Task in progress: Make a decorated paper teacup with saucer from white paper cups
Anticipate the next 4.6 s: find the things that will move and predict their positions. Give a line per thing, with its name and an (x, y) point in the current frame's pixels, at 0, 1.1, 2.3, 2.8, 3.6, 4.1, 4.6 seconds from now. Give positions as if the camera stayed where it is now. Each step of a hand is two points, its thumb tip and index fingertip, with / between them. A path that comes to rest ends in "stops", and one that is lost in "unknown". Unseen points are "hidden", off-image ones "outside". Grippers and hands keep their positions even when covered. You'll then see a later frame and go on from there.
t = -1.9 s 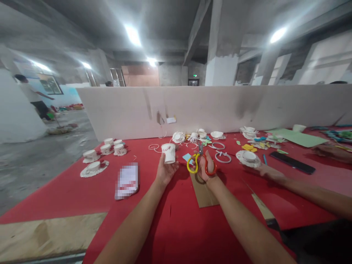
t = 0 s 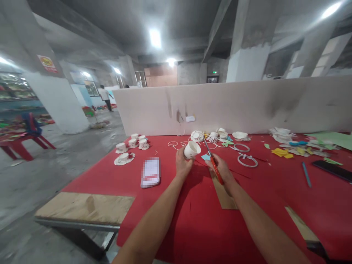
left hand: (193, 158)/(187, 147) (198, 160)/(191, 148) (194, 157)/(188, 146) (195, 159)/(189, 146) (192, 162)/(189, 148) (182, 149)/(190, 151) (186, 150)/(193, 158)

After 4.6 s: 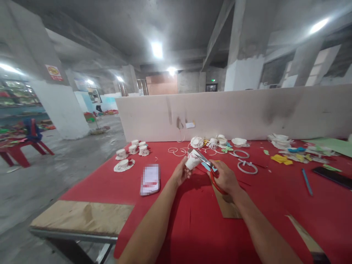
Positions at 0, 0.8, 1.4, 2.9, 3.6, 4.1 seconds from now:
left hand: (187, 156)/(194, 165) (191, 159)/(195, 165) (189, 158)/(194, 166) (190, 158)/(194, 164) (192, 161)/(193, 163) (193, 162)/(193, 161)

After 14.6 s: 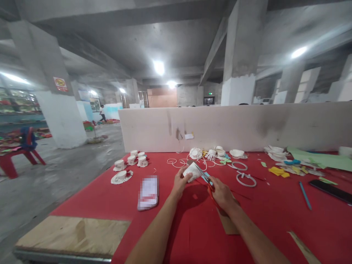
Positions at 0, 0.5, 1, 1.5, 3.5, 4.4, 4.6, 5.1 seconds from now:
white paper cup: (191, 172) (192, 173) (192, 173) (192, 174) (183, 173) (188, 175) (193, 177) (202, 178)
scissors with red and yellow handles: (209, 183) (209, 183) (209, 183) (208, 184) (228, 170) (232, 168) stops
thin white paper rim ring: hidden hidden hidden hidden (203, 180) (208, 155) hidden hidden
left hand: (192, 174)/(190, 167) (192, 173)/(190, 167) (190, 171)/(190, 168) (191, 172)/(190, 168) (178, 168)/(184, 169) (183, 168)/(190, 171) (188, 170)/(196, 175) (198, 177)/(197, 171)
right hand: (211, 187)/(208, 179) (211, 187)/(208, 179) (211, 187)/(207, 179) (211, 187)/(206, 179) (222, 169)/(222, 166) (209, 154)/(210, 159) (201, 164)/(201, 171) (205, 175)/(201, 178)

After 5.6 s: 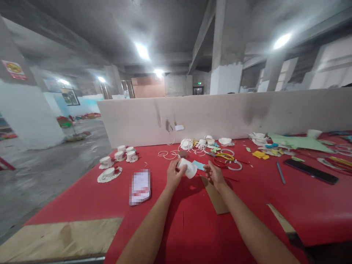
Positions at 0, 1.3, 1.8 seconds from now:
white paper cup: (188, 169) (193, 178) (195, 178)
left hand: (186, 167)/(183, 160) (198, 177)/(195, 165) (198, 177)/(194, 163)
right hand: (209, 161)/(205, 167) (212, 160)/(208, 166) (218, 159)/(213, 165)

